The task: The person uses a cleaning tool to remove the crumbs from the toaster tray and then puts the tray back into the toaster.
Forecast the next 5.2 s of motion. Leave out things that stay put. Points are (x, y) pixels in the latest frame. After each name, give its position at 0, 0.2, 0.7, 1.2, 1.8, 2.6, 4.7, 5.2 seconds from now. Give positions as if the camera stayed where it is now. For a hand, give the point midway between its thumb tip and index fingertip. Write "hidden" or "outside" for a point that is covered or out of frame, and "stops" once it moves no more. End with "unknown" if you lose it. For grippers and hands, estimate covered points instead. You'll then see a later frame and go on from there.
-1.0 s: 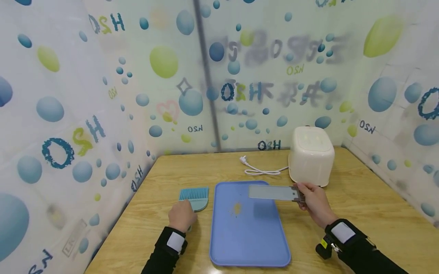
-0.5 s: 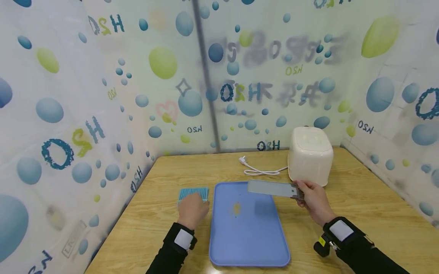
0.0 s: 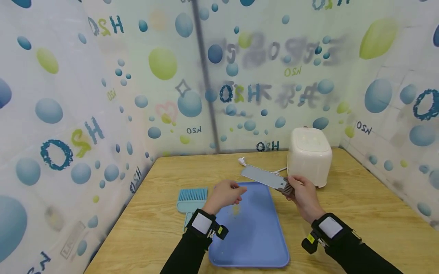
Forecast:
grey metal crumb tray: (267, 179) (264, 174) (265, 169) (268, 169) (284, 183) (298, 203) (311, 201) (309, 198)
left hand: (250, 191) (261, 188) (273, 184) (271, 177) (287, 193) (297, 217) (307, 209) (305, 205)
right hand: (294, 177) (291, 175) (289, 174) (290, 177) (301, 194) (315, 216) (326, 210) (324, 207)

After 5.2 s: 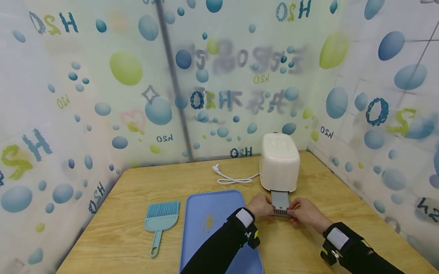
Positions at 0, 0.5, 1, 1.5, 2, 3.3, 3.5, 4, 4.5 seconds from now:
grey metal crumb tray: (281, 203) (280, 200) (280, 197) (279, 194) (279, 193) (280, 196) (280, 196) (281, 202) (280, 202)
right hand: (294, 211) (293, 207) (294, 201) (293, 195) (296, 190) (289, 163) (290, 165) (297, 172) (296, 194)

